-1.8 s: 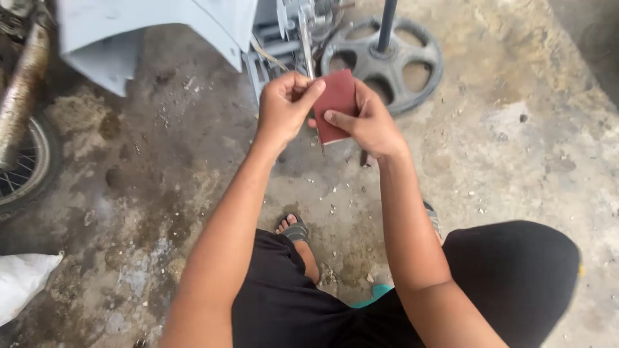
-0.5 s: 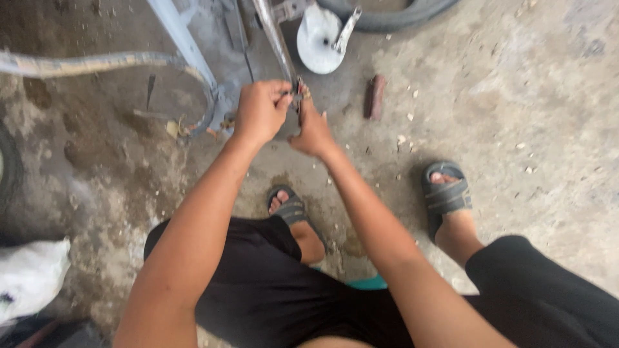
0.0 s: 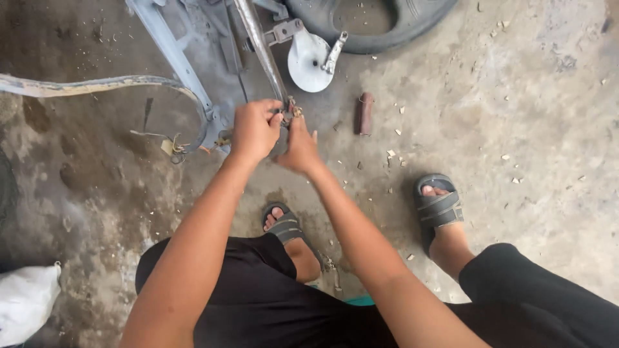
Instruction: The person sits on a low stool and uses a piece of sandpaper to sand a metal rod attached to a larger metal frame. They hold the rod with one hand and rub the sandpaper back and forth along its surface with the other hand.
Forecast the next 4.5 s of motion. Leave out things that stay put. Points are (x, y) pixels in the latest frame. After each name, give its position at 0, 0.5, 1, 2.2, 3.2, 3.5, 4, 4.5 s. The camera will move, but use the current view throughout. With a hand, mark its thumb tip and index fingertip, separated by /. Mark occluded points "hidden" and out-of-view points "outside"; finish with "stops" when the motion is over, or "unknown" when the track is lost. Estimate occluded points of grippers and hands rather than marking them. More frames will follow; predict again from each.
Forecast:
left hand: (280, 115)/(280, 103) (282, 109)/(280, 96) (282, 110)/(281, 94) (283, 107)/(279, 89) (278, 111)/(271, 85) stops
right hand: (269, 161)/(294, 109) (260, 161)/(295, 109) (259, 164)/(294, 113) (272, 159)/(304, 113) (274, 157)/(304, 113) (279, 157)/(300, 113) (278, 154)/(303, 114) (285, 145)/(300, 112)

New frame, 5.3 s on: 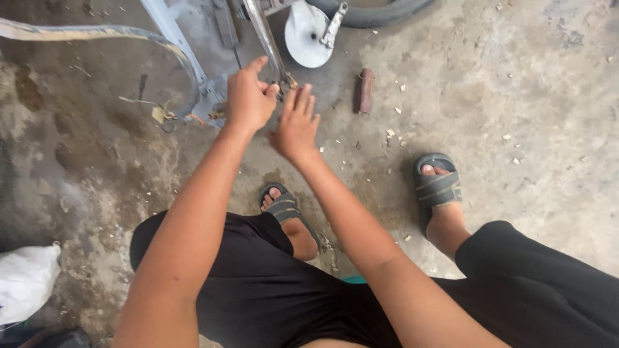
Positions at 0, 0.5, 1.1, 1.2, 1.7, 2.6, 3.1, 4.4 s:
reddish-brown folded sandpaper: hidden hidden (293, 100) (301, 102) (301, 99) (301, 93) (299, 106) (421, 90)
left hand: (275, 85)/(267, 57) (276, 85)/(268, 57) (275, 86)/(267, 57) (275, 87)/(266, 59) (274, 87)/(267, 58) (276, 83)/(267, 56) (279, 88)/(272, 59) (393, 68)/(369, 22)
right hand: (267, 134)/(294, 89) (259, 132)/(293, 91) (261, 129)/(295, 91) (275, 128)/(300, 91) (273, 131)/(296, 88) (267, 127)/(297, 87) (282, 116)/(293, 94) (450, 93)/(461, 88)

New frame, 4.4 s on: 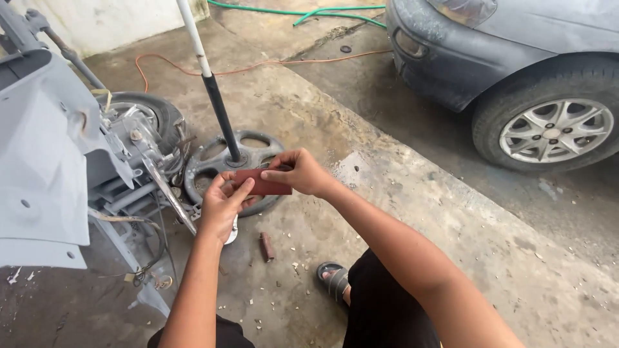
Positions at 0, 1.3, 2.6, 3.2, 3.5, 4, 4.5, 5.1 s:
reddish-brown folded sandpaper: (261, 182) (257, 180) (262, 195) (261, 193) (260, 185) (247, 175) (270, 167) (241, 272)
left hand: (252, 180)/(242, 175) (249, 175)/(237, 167) (271, 198)/(265, 193) (272, 203)/(259, 193) (268, 197)/(259, 189) (250, 191)/(252, 193) (262, 217)/(254, 196) (216, 249)/(205, 244)
right hand: (264, 175)/(267, 175) (260, 177)/(266, 176) (275, 198)/(265, 186) (274, 200)/(265, 183) (281, 192)/(268, 171) (270, 182)/(282, 149) (266, 169)/(263, 168) (236, 267)/(241, 261)

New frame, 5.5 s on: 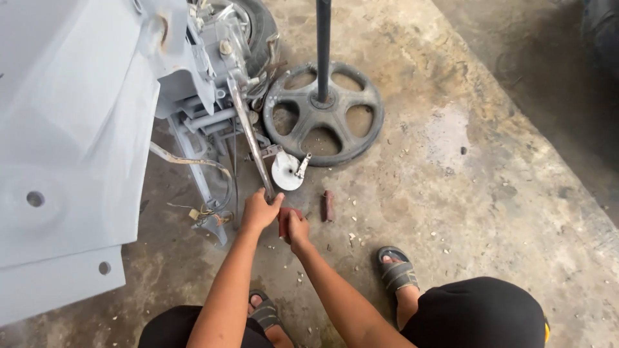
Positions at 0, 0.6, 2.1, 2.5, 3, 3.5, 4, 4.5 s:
reddish-brown folded sandpaper: (288, 221) (286, 220) (284, 218) (281, 215) (283, 212) (284, 209) (286, 212) (285, 204)
right hand: (287, 213)/(289, 218) (280, 206)/(287, 219) (281, 204)/(285, 216) (282, 201)/(283, 210) (281, 199)/(281, 211) (282, 196)/(284, 208) (280, 201)/(285, 211) (278, 192)/(283, 201)

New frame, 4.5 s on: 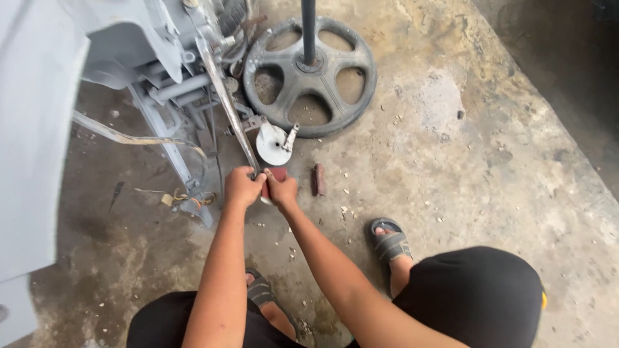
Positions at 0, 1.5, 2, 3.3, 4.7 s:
reddish-brown folded sandpaper: (274, 182) (276, 190) (286, 190) (261, 195) (264, 186)
right hand: (266, 169)/(271, 178) (267, 179)/(277, 185) (281, 176)/(288, 181) (239, 220)/(266, 172) (262, 198)/(263, 164)

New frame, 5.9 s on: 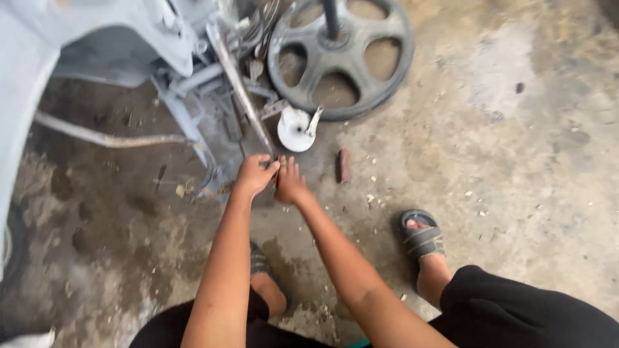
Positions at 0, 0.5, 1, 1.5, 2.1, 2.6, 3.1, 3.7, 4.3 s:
reddish-brown folded sandpaper: (280, 169) (274, 178) (277, 181) (280, 180) (278, 182) (290, 177) (315, 168) (314, 172) (279, 185)
left hand: (278, 162)/(269, 157) (272, 157)/(268, 156) (274, 156)/(268, 155) (275, 156)/(269, 156) (275, 154)/(269, 155) (277, 155)/(273, 156) (280, 177)/(268, 155) (272, 178)/(262, 160) (274, 166)/(272, 161)
right hand: (278, 197)/(285, 159) (275, 197)/(282, 161) (259, 194)/(282, 164) (261, 189)/(288, 164) (261, 192)/(285, 164) (282, 184)/(292, 171) (308, 177)/(312, 162) (307, 177)/(310, 161) (268, 197)/(282, 171)

